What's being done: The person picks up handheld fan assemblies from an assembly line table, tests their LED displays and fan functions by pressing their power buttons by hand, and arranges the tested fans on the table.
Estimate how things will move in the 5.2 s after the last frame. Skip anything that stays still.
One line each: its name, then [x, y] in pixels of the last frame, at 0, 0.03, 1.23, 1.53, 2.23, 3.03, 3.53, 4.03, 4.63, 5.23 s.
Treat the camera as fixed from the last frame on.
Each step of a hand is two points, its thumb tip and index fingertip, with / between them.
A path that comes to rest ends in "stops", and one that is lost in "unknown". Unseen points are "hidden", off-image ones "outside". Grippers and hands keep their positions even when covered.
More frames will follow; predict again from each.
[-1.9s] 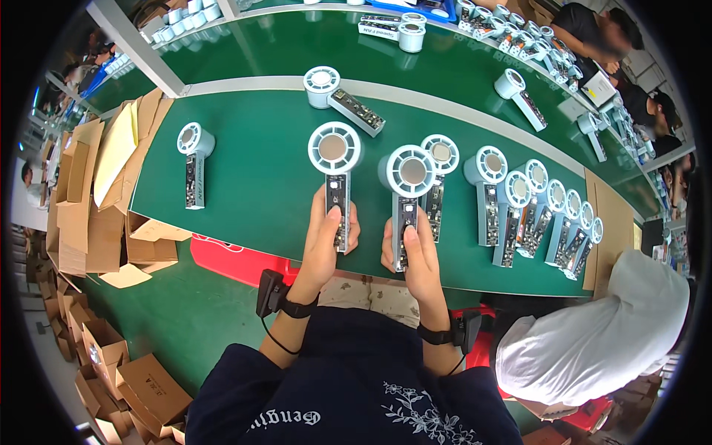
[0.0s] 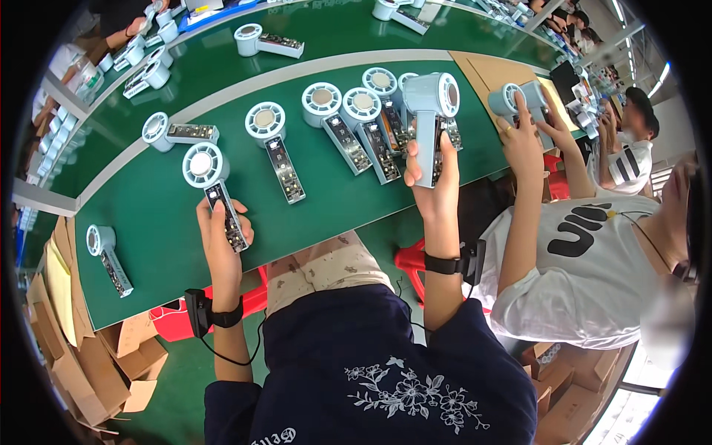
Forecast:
light blue handheld fan: [214, 191] [215, 192] [281, 149] stops
light blue handheld fan: [428, 122] [432, 124] [466, 115] [468, 102] stops
light blue handheld fan: [176, 133] [176, 133] [176, 133] [176, 133] [138, 210] [127, 231] stops
light blue handheld fan: [265, 42] [265, 42] [265, 42] [265, 42] [186, 77] [154, 203] [152, 211] stops
light blue handheld fan: [398, 13] [398, 13] [398, 13] [398, 13] [398, 13] [398, 13] [217, 24] [146, 158] [200, 201] [167, 220]
light blue handheld fan: hidden hidden outside outside outside outside outside outside [288, 10] [204, 34]
left hand: [215, 202]/[222, 194] [217, 202]/[223, 195] [289, 155]/[297, 165] [208, 159]/[205, 141] [149, 233]/[154, 216] [177, 229]/[173, 212] [192, 203]/[198, 190] [176, 192]/[186, 180] [222, 208]/[222, 205] [203, 232]/[209, 212]
right hand: [449, 134]/[415, 124] [449, 136]/[416, 127] [472, 123]/[476, 118] [312, 70]/[297, 81] [187, 100]/[203, 92] [241, 44]/[254, 38] [234, 57]/[244, 71] [191, 114]/[205, 126] [263, 19]/[270, 24] [208, 28]/[215, 59]

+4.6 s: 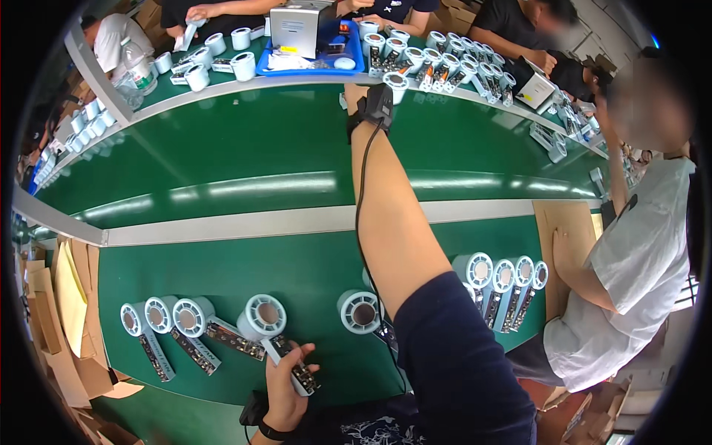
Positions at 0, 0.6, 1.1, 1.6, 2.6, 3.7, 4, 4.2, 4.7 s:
light blue handheld fan: [275, 342] [250, 384] [272, 398] [286, 392] [272, 389] [277, 385] [274, 385] stops
light blue handheld fan: [384, 89] [309, 158] [331, 328] [336, 318] [335, 325] [338, 321] [333, 324] stops
left hand: [297, 350]/[290, 334] [273, 365]/[276, 340] [291, 366]/[283, 337] [304, 375]/[291, 343] [293, 373]/[281, 343] stops
right hand: [352, 88]/[358, 95] [328, 179]/[328, 223] [342, 365]/[328, 353] [347, 355]/[331, 344] [343, 364]/[329, 347] stops

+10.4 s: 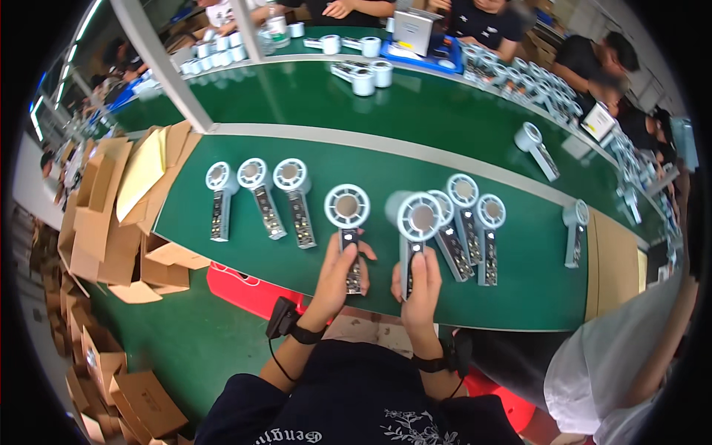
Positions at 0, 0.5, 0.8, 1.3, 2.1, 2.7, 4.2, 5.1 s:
light blue handheld fan: [296, 198] [296, 198] [296, 198] [296, 198] [296, 198] [296, 198] [296, 198] [326, 209]
light blue handheld fan: [349, 234] [381, 233] [413, 232] [438, 215] [448, 215] stops
light blue handheld fan: [414, 241] [513, 256] [516, 238] [528, 237] stops
light blue handheld fan: [535, 149] [535, 149] [535, 149] [535, 149] [535, 149] [469, 127] [353, 217] [361, 215]
left hand: [351, 245]/[361, 232] [385, 240]/[393, 236] [426, 239]/[423, 244] [454, 223]/[439, 234] [436, 228]/[443, 225] [439, 119]/[460, 118] [312, 228]/[333, 216] [328, 243]/[305, 237]
right hand: [423, 256]/[409, 255] [518, 271]/[499, 273] [528, 245]/[515, 257] [536, 216]/[540, 225] [513, 268]/[511, 250] [501, 271]/[499, 248] unknown

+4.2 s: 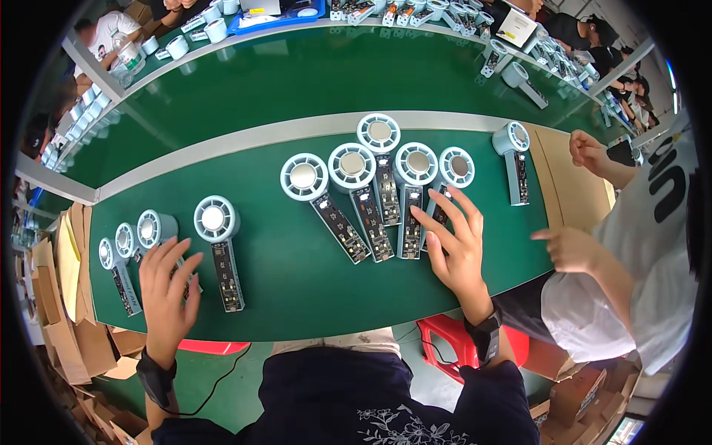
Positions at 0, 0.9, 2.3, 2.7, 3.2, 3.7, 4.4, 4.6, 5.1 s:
light blue handheld fan: [159, 237] [197, 246] [231, 259] [233, 264] [226, 266] [223, 266] [220, 267] stops
light blue handheld fan: [220, 247] [229, 239] [284, 247] [285, 251] [278, 258] stops
left hand: [186, 278]/[197, 258] [215, 279]/[194, 282] [239, 286]/[234, 255] stops

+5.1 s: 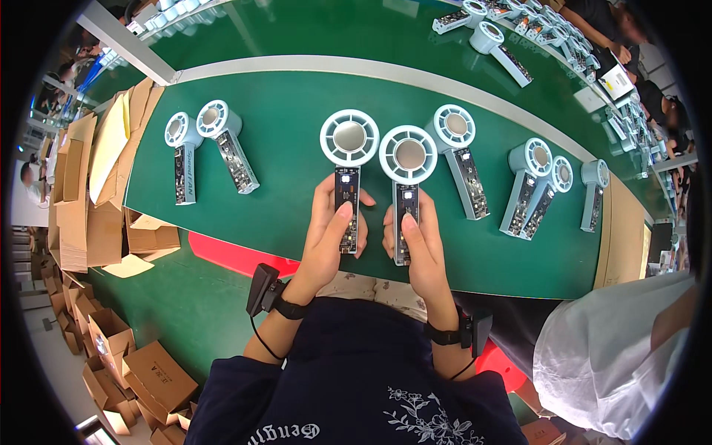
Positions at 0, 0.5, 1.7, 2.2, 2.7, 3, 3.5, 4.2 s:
light blue handheld fan: [348, 174] [337, 179] [413, 156] [452, 148] stops
light blue handheld fan: [407, 189] [395, 183] [476, 121] [483, 149] [487, 152] stops
light blue handheld fan: [497, 51] [497, 51] [497, 51] [497, 51] [497, 51] [364, 10] [363, 8] [416, 142]
light blue handheld fan: [462, 17] [462, 17] [462, 17] [462, 17] [462, 17] [462, 17] outside [322, 153]
left hand: [344, 202]/[350, 175] [337, 193]/[343, 185] [399, 158]/[398, 162] [441, 146]/[435, 153] [360, 63]/[352, 58] [310, 18]/[304, 8] [320, 17]/[305, 10] [305, 164]/[292, 169]
right hand: [411, 215]/[399, 191] [401, 196]/[388, 191] [477, 130]/[469, 131] [481, 154]/[471, 158] [406, 19]/[427, 22] [367, 40]/[388, 32] [367, 43]/[376, 49] [435, 160]/[394, 164]

